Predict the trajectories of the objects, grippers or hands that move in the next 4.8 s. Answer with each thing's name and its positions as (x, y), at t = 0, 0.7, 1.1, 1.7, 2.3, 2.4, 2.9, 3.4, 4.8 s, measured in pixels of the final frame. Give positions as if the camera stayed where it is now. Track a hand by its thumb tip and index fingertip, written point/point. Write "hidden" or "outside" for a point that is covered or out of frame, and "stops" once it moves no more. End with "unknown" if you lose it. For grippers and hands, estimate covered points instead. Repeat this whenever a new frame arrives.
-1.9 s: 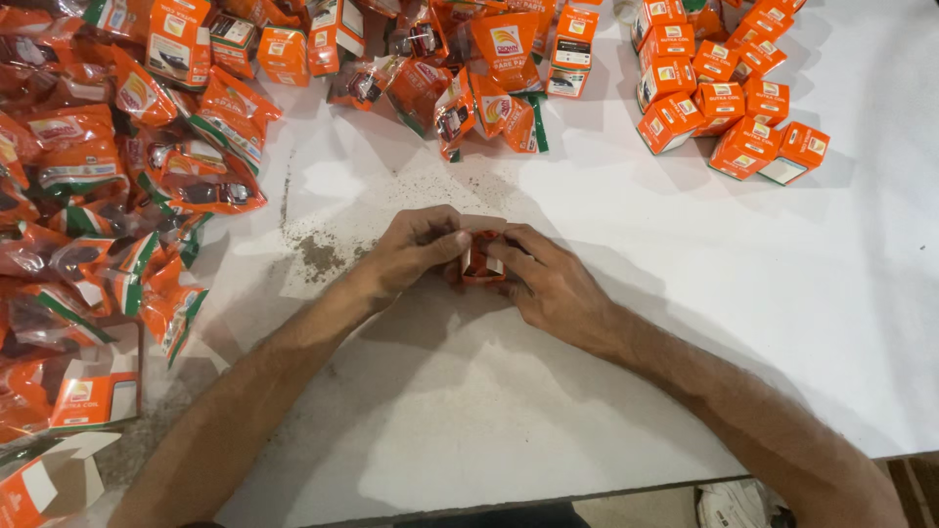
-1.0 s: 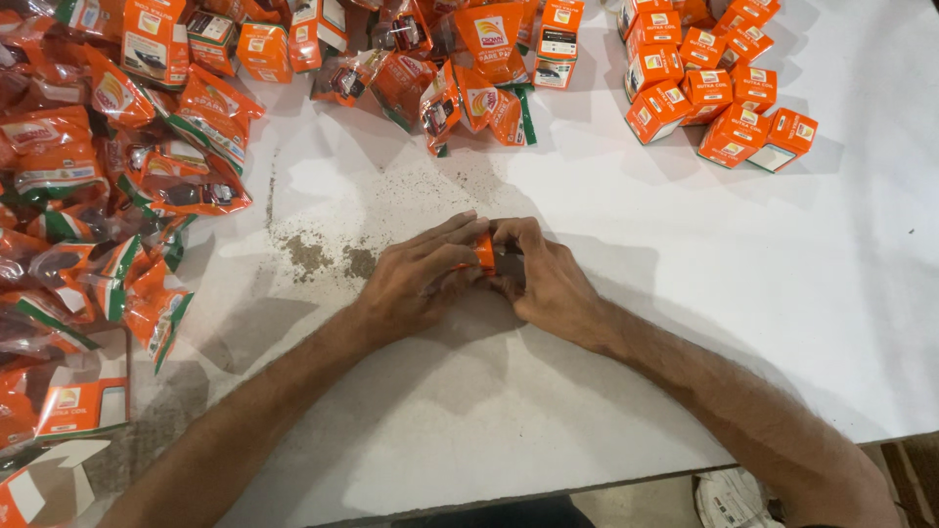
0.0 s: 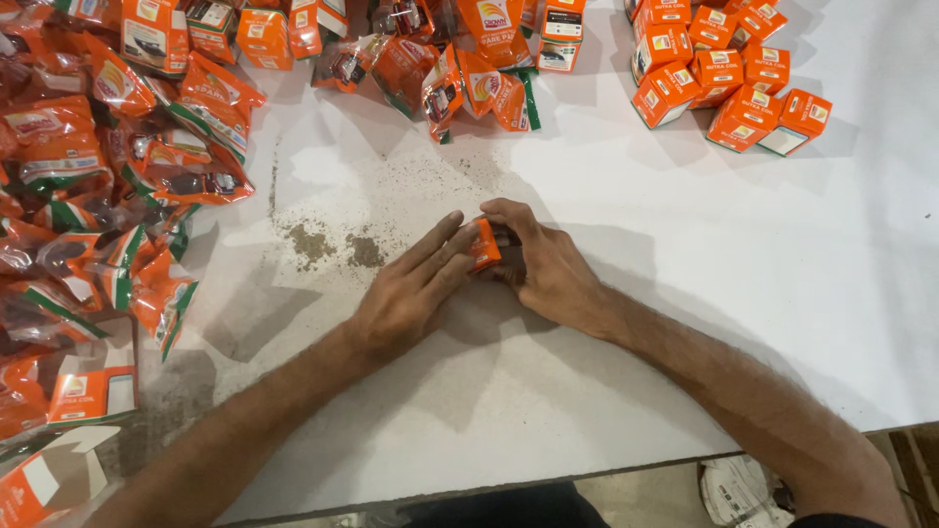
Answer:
small orange carton: (489, 245) (615, 82) (606, 48) stops
small orange carton: (315, 22) (319, 3) outside (493, 222) (519, 242) (512, 240) (499, 235) (481, 232) (497, 236)
orange plastic pouch: (442, 92) (442, 92) (442, 92) (458, 94) (495, 242) (491, 238) (494, 238) hidden hidden
orange plastic pouch: (499, 94) (499, 94) (499, 94) (516, 93) (508, 125) stops
left hand: (455, 283)/(466, 256) (354, 60)/(338, 22) (349, 10)/outside (456, 121)/(466, 73) (490, 252)/(481, 237) (482, 253)/(481, 228) (483, 230)/(478, 208) (477, 227)/(489, 216) (473, 271)/(476, 244)
right hand: (499, 270)/(488, 204) (532, 195)/(560, 126) (509, 214)/(530, 146) (494, 253)/(501, 191) (494, 273)/(492, 224) (490, 275)/(493, 222) (486, 276)/(494, 211) (495, 269)/(496, 221) (502, 268)/(505, 193)

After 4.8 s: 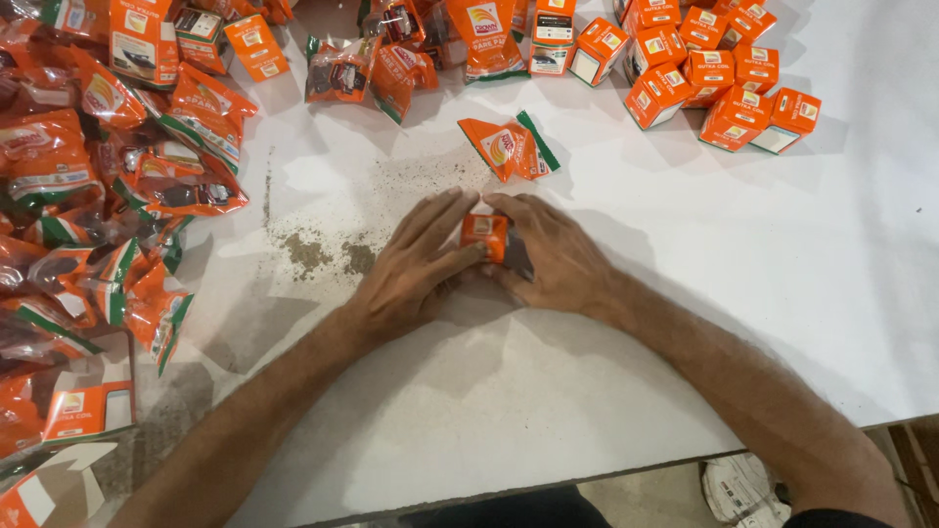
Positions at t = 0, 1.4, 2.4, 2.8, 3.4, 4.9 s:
small orange carton: (493, 241) hidden hidden (637, 33) stops
small orange carton: hidden outside (579, 65) (532, 264) (513, 276) (518, 260)
orange plastic pouch: (509, 147) (509, 147) (509, 147) (509, 147) (509, 147) (498, 268)
left hand: (470, 275)/(473, 248) (497, 292)/(502, 236) (478, 216)/(464, 170) (516, 274)/(523, 247) (479, 243)/(494, 239) (479, 275)/(490, 257)
right hand: (499, 271)/(500, 196) outside (553, 93)/(572, 36) (499, 290)/(554, 191) (499, 326)/(512, 205) (510, 297)/(497, 243)

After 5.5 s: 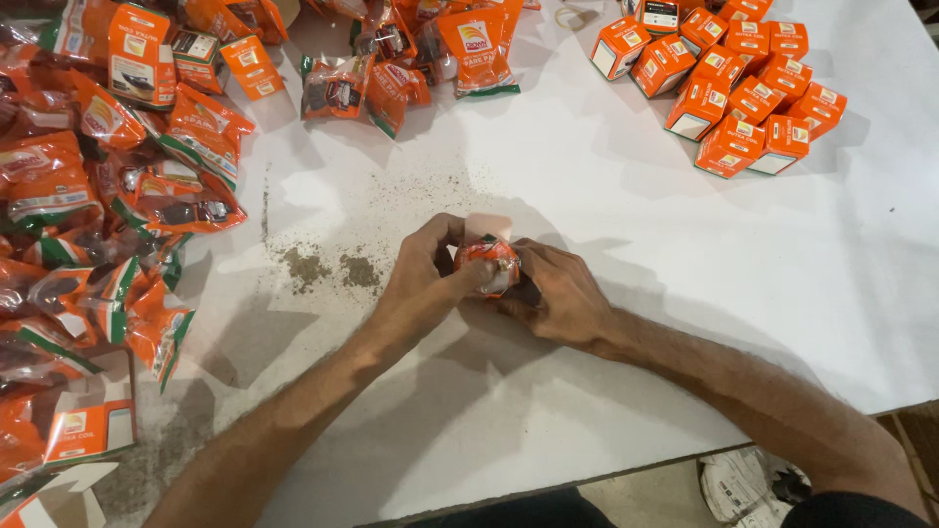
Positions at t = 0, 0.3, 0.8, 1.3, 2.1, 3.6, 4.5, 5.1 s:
small orange carton: (491, 267) (483, 269) (479, 269) (479, 276) (480, 272) (529, 261) (596, 74) (596, 74)
small orange carton: (141, 56) (141, 56) (141, 56) (141, 56) (141, 56) (141, 56) (348, 80) (486, 264)
orange plastic pouch: (336, 88) (336, 88) (336, 88) (336, 88) (336, 88) (336, 88) (352, 103) (360, 110)
left hand: (488, 266)/(480, 242) (471, 263)/(467, 248) (467, 267)/(468, 259) (475, 262)/(477, 265) (477, 260)/(477, 264) (494, 298)/(503, 276) (365, 113)/(329, 69) (349, 134)/(355, 97)
right hand: (502, 308)/(499, 259) (502, 308)/(499, 244) (495, 309)/(485, 248) (503, 309)/(501, 252) (511, 301)/(503, 252) (525, 281)/(543, 224) (502, 280)/(516, 193) (487, 298)/(489, 240)

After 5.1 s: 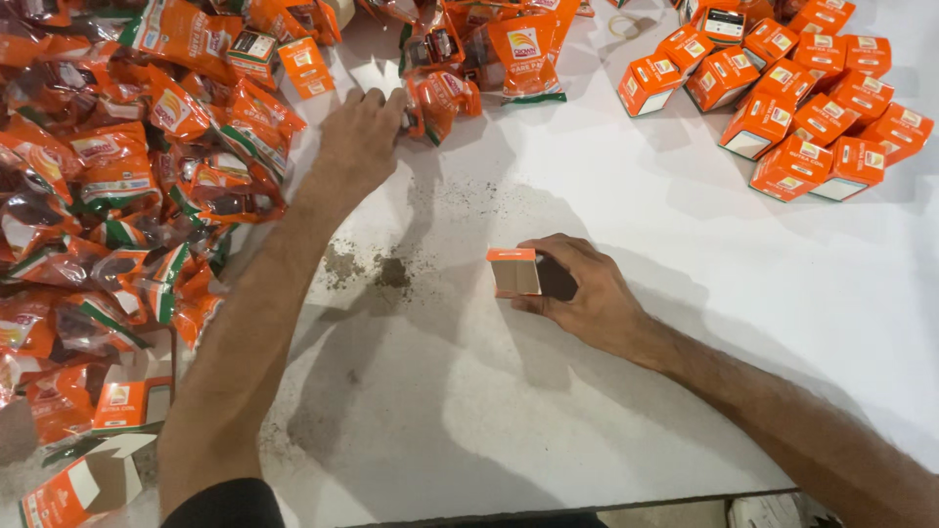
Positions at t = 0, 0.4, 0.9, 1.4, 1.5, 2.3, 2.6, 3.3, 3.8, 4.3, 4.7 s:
small orange carton: (518, 274) (528, 272) (533, 271) (520, 266) (519, 266) (523, 267) (533, 268) (539, 262) (642, 125) stops
small orange carton: hidden hidden hidden (333, 0) (333, 0) (333, 0) (333, 0) (333, 0) outside (543, 253) (543, 273)
orange plastic pouch: (405, 111) (515, 327) (522, 270) (522, 265) (526, 266) hidden hidden hidden hidden hidden hidden
orange plastic pouch: (445, 101) (445, 101) (445, 101) (445, 101) (445, 101) (445, 101) (445, 101) (445, 101) (445, 101) (447, 96) (477, 199)
left hand: (392, 134)/(401, 98) (511, 315)/(482, 306) (516, 285)/(511, 259) (506, 258)/(499, 231) (513, 254)/(510, 246) (504, 279)/(521, 247) (515, 289)/(515, 270) (504, 292)/(504, 263) (320, 10)/outside (486, 127)/(465, 92) (488, 226)/(476, 223)
right hand: (516, 307)/(523, 249) (525, 307)/(524, 253) (528, 306)/(525, 250) (529, 303)/(538, 236) (530, 298)/(535, 243) (540, 298)/(540, 260) (541, 297)/(546, 254) (550, 283)/(556, 226) (558, 252)/(601, 183) (531, 287)/(544, 229) (539, 305)/(541, 252)

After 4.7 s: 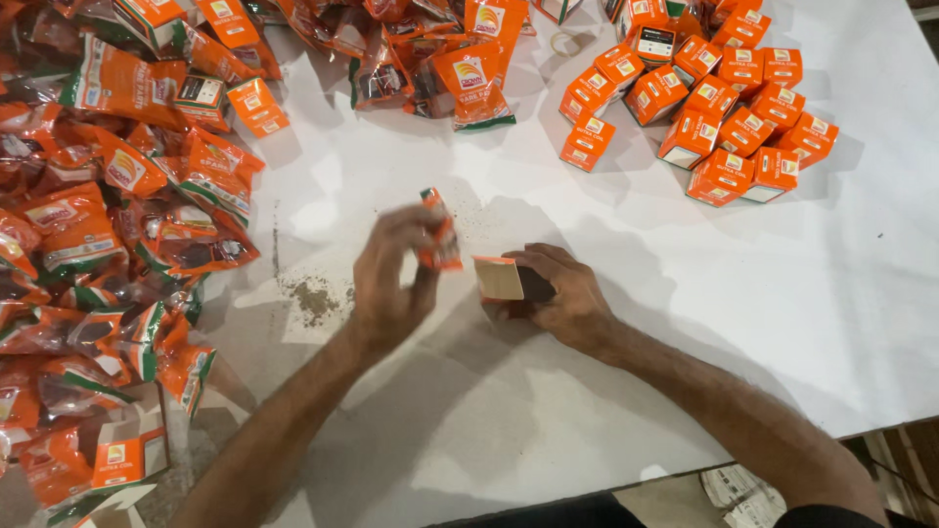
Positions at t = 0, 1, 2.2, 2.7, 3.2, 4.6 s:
small orange carton: (509, 280) (492, 278) (512, 282) (535, 197) (588, 144) (588, 144)
orange plastic pouch: (437, 235) (493, 274) hidden hidden hidden hidden
orange plastic pouch: (381, 79) (381, 79) (381, 79) (381, 79) (381, 79) (413, 114)
orange plastic pouch: hidden hidden hidden hidden (322, 29) (325, 95)
left hand: (452, 246)/(440, 245) (488, 266)/(484, 250) (492, 306)/(490, 291) (466, 253)/(457, 228) outside (395, 152)/(402, 99)
right hand: (509, 308)/(506, 260) (514, 306)/(512, 256) (510, 304)/(526, 269) (523, 216)/(534, 167) (526, 235)/(529, 181) (502, 279)/(499, 224)

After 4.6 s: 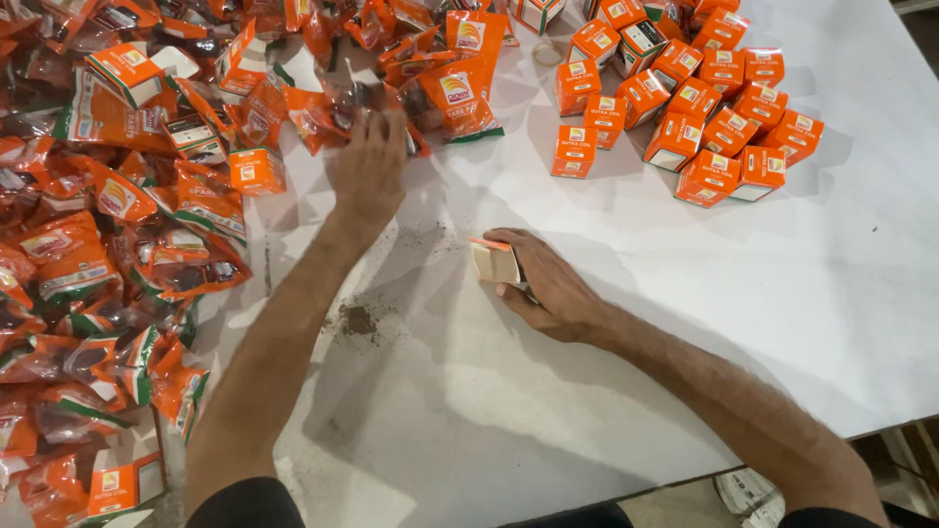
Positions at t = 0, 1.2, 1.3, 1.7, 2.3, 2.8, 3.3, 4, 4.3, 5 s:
small orange carton: (497, 263) (477, 280) (472, 280) (469, 277) (475, 275) (487, 274) (476, 274) (549, 163) stops
small orange carton: (126, 73) (126, 73) (126, 73) (126, 73) (126, 73) (126, 73) (126, 73) (248, 99) (496, 254) (474, 273)
orange plastic pouch: (359, 100) (467, 273) (465, 276) (461, 276) hidden hidden hidden hidden hidden hidden
orange plastic pouch: (403, 129) (387, 208) (387, 208) (387, 208) (387, 208) (387, 208) (387, 208) (387, 208) (387, 208) (407, 236)
left hand: (387, 166)/(392, 115) (473, 274)/(442, 238) (474, 272)/(458, 245) (456, 288)/(470, 259) (468, 270)/(472, 252) (473, 293)/(467, 281) (462, 308)/(474, 280) (288, 119)/(201, 64) (469, 295)/(478, 242) (417, 247)/(416, 230)
right hand: (496, 288)/(491, 234) (488, 311)/(482, 256) (486, 310)/(486, 253) (493, 300)/(476, 259) (490, 301)/(490, 264) (487, 303)/(491, 240) (498, 297)/(478, 236) (496, 286)/(504, 219) (504, 272)/(510, 221) (484, 295)/(490, 244)

